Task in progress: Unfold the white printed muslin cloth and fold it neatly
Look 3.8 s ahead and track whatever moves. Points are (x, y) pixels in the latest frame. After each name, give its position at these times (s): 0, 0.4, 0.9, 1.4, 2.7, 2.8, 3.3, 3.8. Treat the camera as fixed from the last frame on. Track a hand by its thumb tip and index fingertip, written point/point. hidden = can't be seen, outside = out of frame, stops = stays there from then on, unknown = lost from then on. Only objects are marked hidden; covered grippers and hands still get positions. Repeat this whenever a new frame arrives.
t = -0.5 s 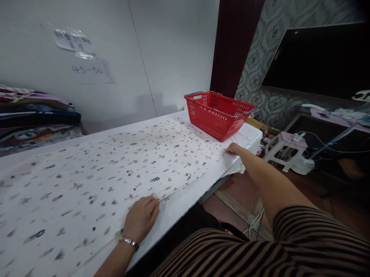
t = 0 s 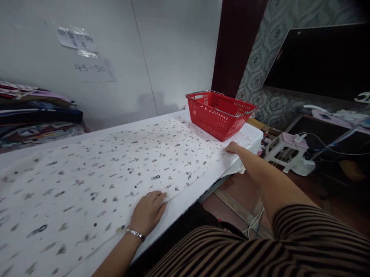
white muslin cloth with cactus print: (126, 163) (128, 161) (127, 161) (128, 162) (135, 164) stops
left hand: (164, 203)/(166, 195) (166, 198)/(170, 195) (171, 193)/(173, 190) (168, 189)/(173, 186) (156, 208)/(158, 207) (156, 210)/(157, 207) (160, 206)/(154, 207) (161, 207)/(157, 208)

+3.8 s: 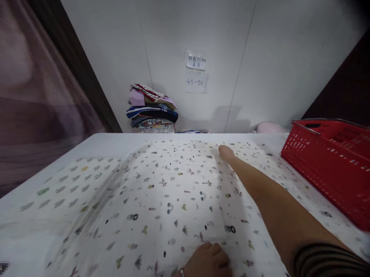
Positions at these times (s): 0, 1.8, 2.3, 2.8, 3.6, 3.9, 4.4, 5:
white muslin cloth with cactus print: (205, 183) (206, 186) (206, 184) (205, 181) (206, 199) stops
right hand: (222, 152)/(220, 151) (220, 144)/(217, 142) unknown

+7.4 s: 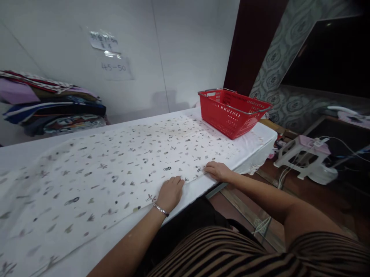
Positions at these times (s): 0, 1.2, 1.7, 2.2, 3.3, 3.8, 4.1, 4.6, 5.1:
white muslin cloth with cactus print: (140, 158) (144, 149) (143, 150) (145, 150) (144, 150) (144, 150) (146, 155) (144, 159) (145, 160)
left hand: (178, 189)/(182, 186) (178, 187)/(183, 186) (179, 187)/(183, 186) (179, 188)/(184, 186) (183, 186)/(184, 185) (184, 186)/(184, 186) (184, 190)/(184, 191) (178, 196)/(179, 194) (136, 214)/(139, 212)

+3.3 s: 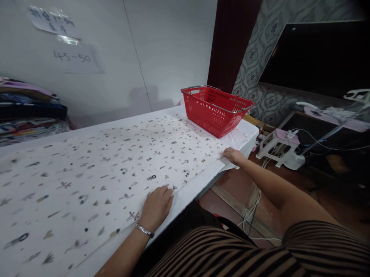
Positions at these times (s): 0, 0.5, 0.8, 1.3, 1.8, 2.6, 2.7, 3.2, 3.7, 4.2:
white muslin cloth with cactus print: (120, 161) (119, 161) (123, 165) (119, 173) (121, 173) (122, 172) (122, 172) stops
left hand: (170, 197)/(172, 194) (171, 196)/(172, 195) (172, 200)/(172, 201) (165, 209)/(166, 206) (113, 242)/(118, 238) (126, 234)/(130, 231) (127, 231)/(130, 230) (123, 241)/(127, 238) (121, 237)/(124, 233) (125, 232)/(126, 230)
right hand: (224, 155)/(223, 158) (215, 160)/(211, 157) (215, 165)/(212, 158) (173, 204)/(163, 202) (157, 214)/(153, 212) (149, 211)/(147, 212) (148, 212)/(146, 213) (148, 216)/(144, 217) (147, 221)/(140, 221) (145, 220)/(143, 222)

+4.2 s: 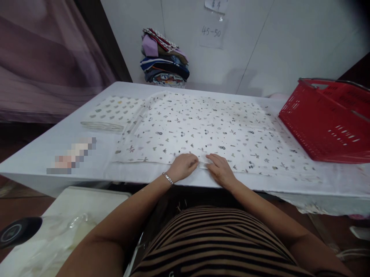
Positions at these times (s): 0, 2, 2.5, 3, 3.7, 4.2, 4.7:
white muslin cloth with cactus print: (212, 127) (205, 128) (206, 130) (207, 121) (204, 127) (208, 125) (212, 122)
left hand: (198, 163)/(198, 163) (211, 114)/(208, 111) (208, 106)/(205, 103) (203, 124)/(202, 122) (200, 171)/(201, 167) (204, 166)/(204, 165) (205, 164)/(203, 164)

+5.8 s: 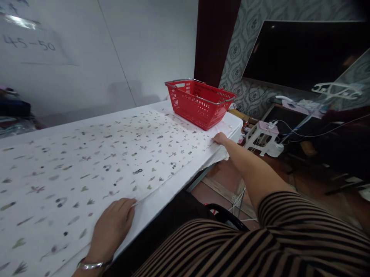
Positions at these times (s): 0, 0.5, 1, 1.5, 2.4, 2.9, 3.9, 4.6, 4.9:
white muslin cloth with cactus print: (104, 155) (106, 155) (96, 161) (107, 165) (106, 169) (111, 165) (89, 185) (68, 189) (65, 188)
left hand: (134, 207)/(136, 203) (134, 208)/(137, 204) (133, 209)/(138, 205) (139, 208)/(142, 205) (134, 213)/(136, 210) (95, 242)/(101, 236) outside unknown

